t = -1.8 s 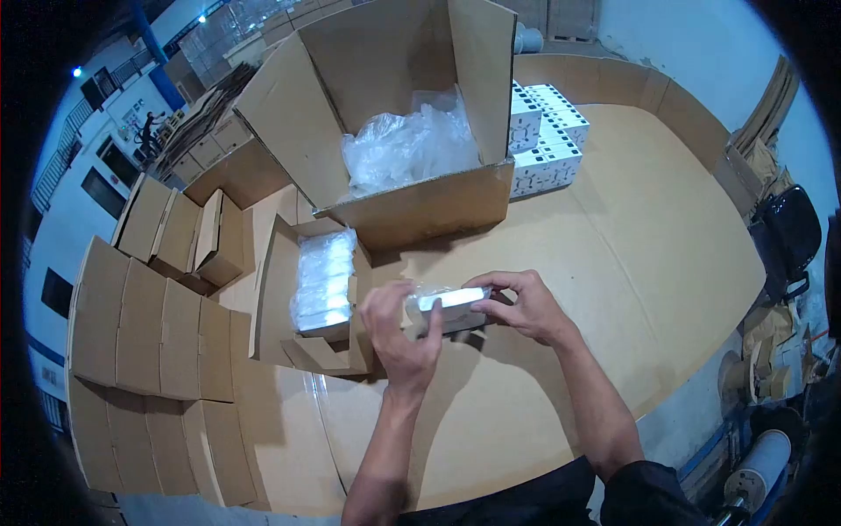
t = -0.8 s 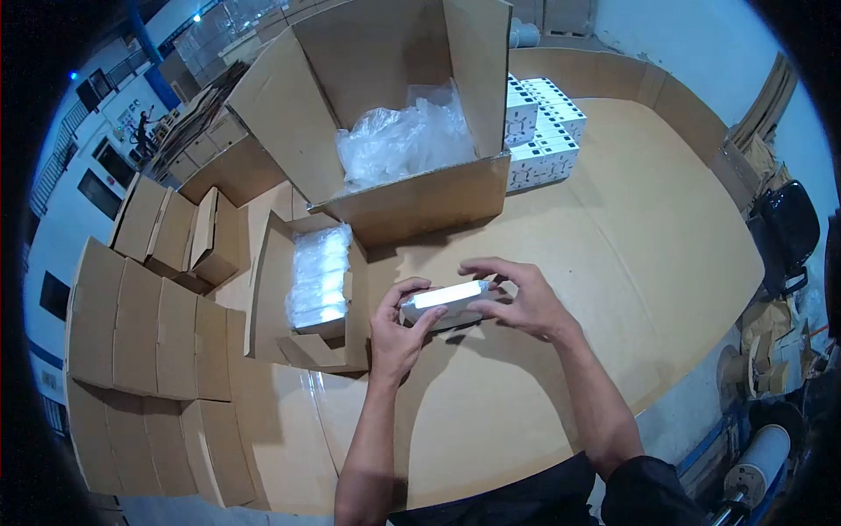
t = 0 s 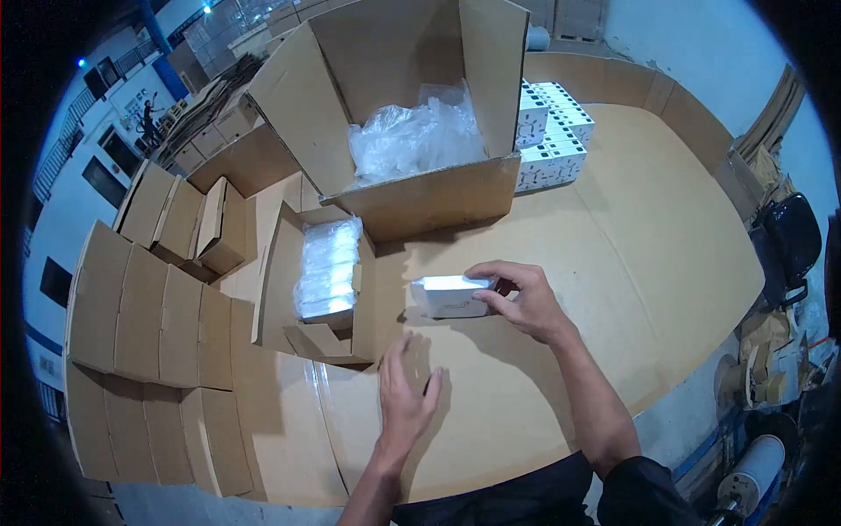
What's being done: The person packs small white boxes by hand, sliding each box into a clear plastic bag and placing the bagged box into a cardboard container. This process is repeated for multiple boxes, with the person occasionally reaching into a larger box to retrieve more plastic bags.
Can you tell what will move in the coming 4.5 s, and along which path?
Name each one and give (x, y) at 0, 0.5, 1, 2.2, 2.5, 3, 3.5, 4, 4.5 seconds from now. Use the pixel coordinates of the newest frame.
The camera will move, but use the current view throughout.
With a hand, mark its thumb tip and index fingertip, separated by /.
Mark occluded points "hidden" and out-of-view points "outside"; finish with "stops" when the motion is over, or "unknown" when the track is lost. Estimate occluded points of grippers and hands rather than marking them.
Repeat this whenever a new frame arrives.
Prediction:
white box in clear plastic bag: (453, 296) (394, 259) (326, 299) (324, 316) stops
small white box with logo: hidden hidden hidden hidden hidden (591, 131) (584, 133) (591, 147) (615, 180)
left hand: (442, 372)/(415, 337) (446, 431)/(435, 404) (444, 429)/(432, 404) (458, 388)/(444, 361) (471, 306)/(459, 280) (462, 254)/(447, 238) (456, 260)/(441, 241) (458, 262)/(443, 243) (466, 270)/(456, 248)
right hand: (481, 295)/(472, 275) (433, 272)/(435, 245) (363, 309)/(357, 290) (387, 299)/(366, 271) (554, 187)/(547, 163) (613, 145)/(607, 122) (599, 146)/(592, 123) (604, 151)/(601, 137) (620, 192)/(625, 176)

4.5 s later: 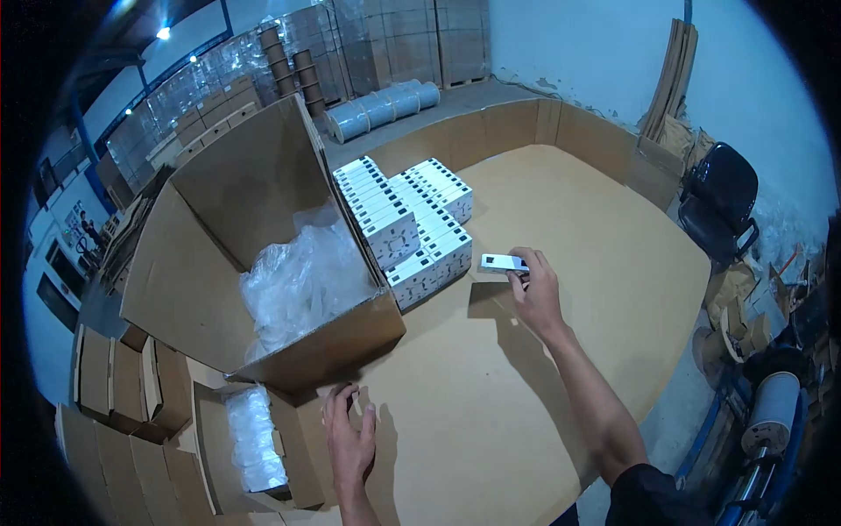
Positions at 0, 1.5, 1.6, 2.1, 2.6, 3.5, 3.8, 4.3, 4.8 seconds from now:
small white box with logo: (505, 266) (352, 392) (356, 395) stops
clear plastic bag: hidden hidden hidden hidden hidden (265, 243) (242, 235) (370, 435) (385, 452)
left hand: (373, 411)/(359, 391) (345, 410)/(326, 390) (350, 411)/(334, 391) (350, 416)/(333, 394) (263, 296)/(261, 294) (260, 254)/(255, 247) (230, 245)/(224, 231) (345, 435)/(337, 426) (345, 436)/(354, 439)
right hand: (515, 275)/(515, 257) (382, 400)/(380, 379) (388, 397)/(388, 372) (394, 400)/(384, 369) (420, 381)/(413, 360) (419, 380)/(409, 368) (420, 382)/(414, 371) (404, 414)/(402, 405) (399, 414)/(401, 415)

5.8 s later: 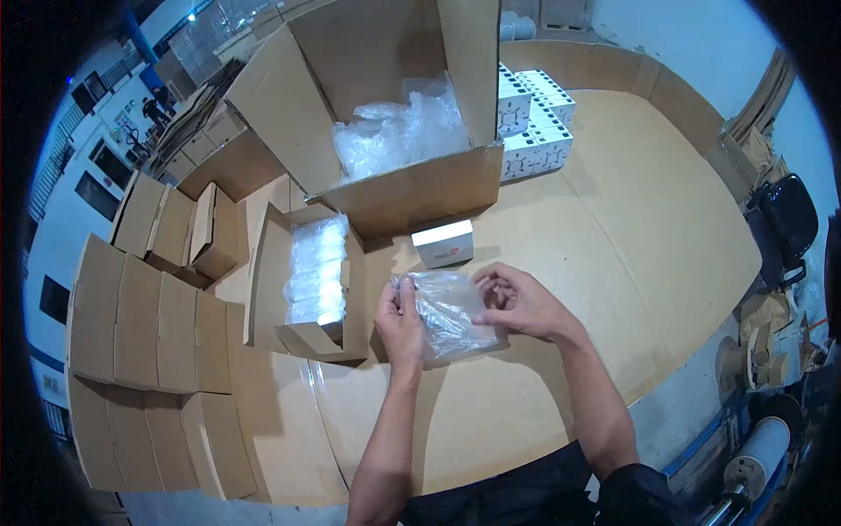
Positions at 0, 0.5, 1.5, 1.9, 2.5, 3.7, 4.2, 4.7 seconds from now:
clear plastic bag: (448, 316) (462, 318) (443, 316) (470, 253) (469, 324) (447, 315) (456, 311) (460, 319)
left hand: (406, 277)/(419, 289) (420, 283)/(432, 294) (397, 284)/(410, 286) (422, 291)/(415, 275) (433, 294)/(437, 305) (400, 289)/(403, 289) (413, 289)/(419, 296) (421, 294)/(425, 296)
right hand: (474, 318)/(479, 300) (496, 256)/(493, 272) (489, 296)/(459, 279) (499, 269)/(491, 273) (477, 275)/(474, 287) (473, 277)/(474, 285) (509, 257)/(502, 266) (480, 287)/(480, 268)

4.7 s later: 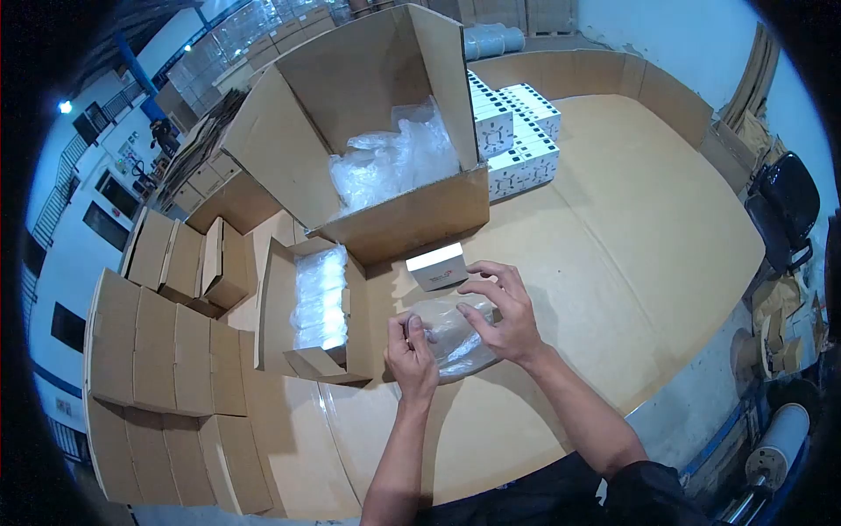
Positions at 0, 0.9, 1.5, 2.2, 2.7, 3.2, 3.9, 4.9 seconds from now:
small white box with logo: (438, 267) (438, 267) (438, 267) (438, 267) (438, 267) (437, 266) (449, 263) (454, 276)
clear plastic bag: (455, 338) (447, 335) (451, 341) (441, 335) (452, 335) (445, 322) (444, 325) (450, 333)
left hand: (416, 316)/(421, 318) (450, 321)/(420, 307) (454, 323)/(424, 308) (460, 329)/(428, 309) (459, 334)/(436, 311) (457, 331)/(433, 304) (456, 331)/(435, 306) (458, 333)/(440, 309)
right hand: (471, 307)/(469, 289) (473, 314)/(469, 304) (462, 327)/(462, 310) (437, 319)/(432, 306) (448, 312)/(446, 305) (469, 261)/(461, 241) (476, 260)/(469, 241) (482, 252)/(487, 248)

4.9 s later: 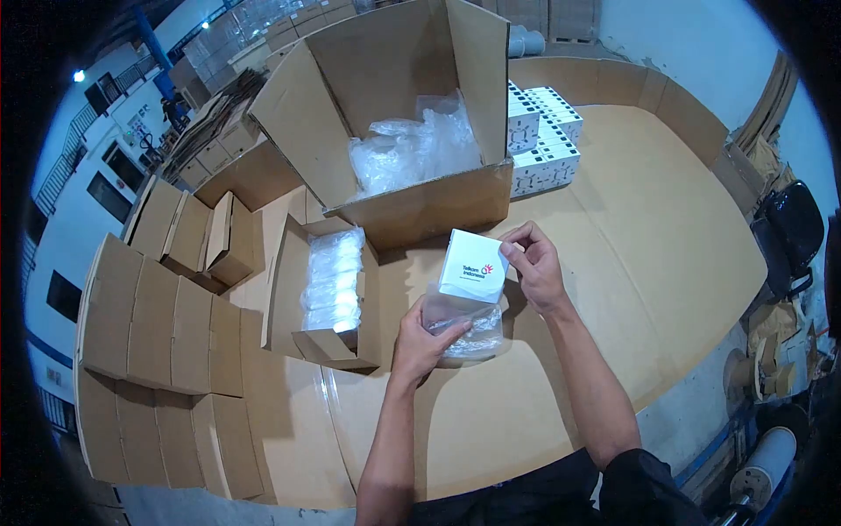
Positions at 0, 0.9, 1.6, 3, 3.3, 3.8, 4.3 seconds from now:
small white box with logo: (474, 267) (456, 279) (444, 278) (452, 307) (453, 307) (452, 299) (453, 293)
clear plastic bag: (464, 325) (460, 329) (456, 327) (457, 319) (456, 317) (451, 296) (449, 285)
left hand: (473, 325)/(456, 300) (454, 305)/(448, 295) (411, 289)/(432, 283) (408, 288)/(424, 270) (408, 288)/(423, 270) (407, 284)/(423, 262) (425, 280)/(421, 257)
right hand: (504, 246)/(509, 242) (484, 257)/(491, 258) (472, 292)/(469, 246) (477, 275)/(464, 277) (479, 272)/(463, 273) (485, 268)/(468, 269) (475, 289)/(470, 248)

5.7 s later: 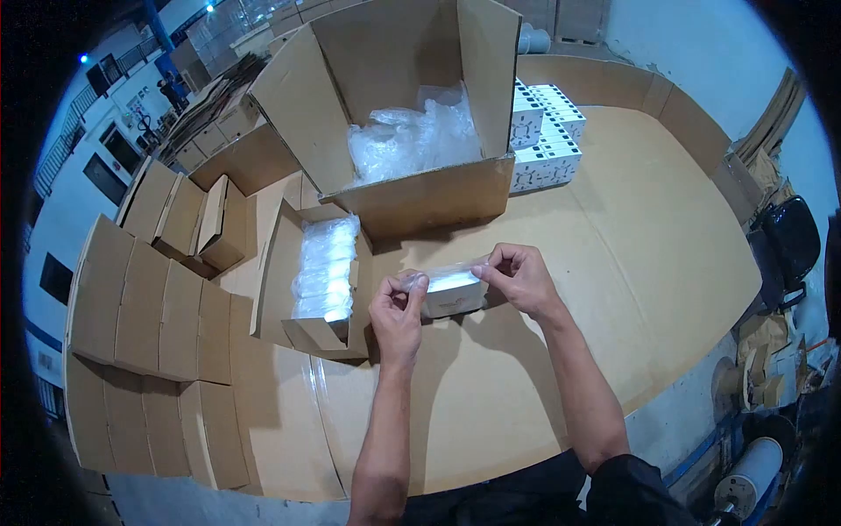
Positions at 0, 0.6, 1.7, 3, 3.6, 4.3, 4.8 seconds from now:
small white box with logo: (451, 292) (452, 288) (458, 291) (421, 263) (318, 309) (308, 341) (319, 340)
clear plastic bag: (448, 287) (449, 282) (457, 291) (414, 264) (313, 309) (305, 341) (317, 340)
left hand: (427, 279)/(424, 284) (425, 271)/(418, 272) (453, 293)/(449, 267) (439, 432)/(421, 398) (433, 435)/(418, 406) stops
right hand: (479, 270)/(489, 278) (482, 284)/(470, 270) (477, 290)/(470, 270) (459, 273)/(459, 237) (353, 323)/(349, 298) (341, 358)/(323, 341) (361, 354)/(330, 343)

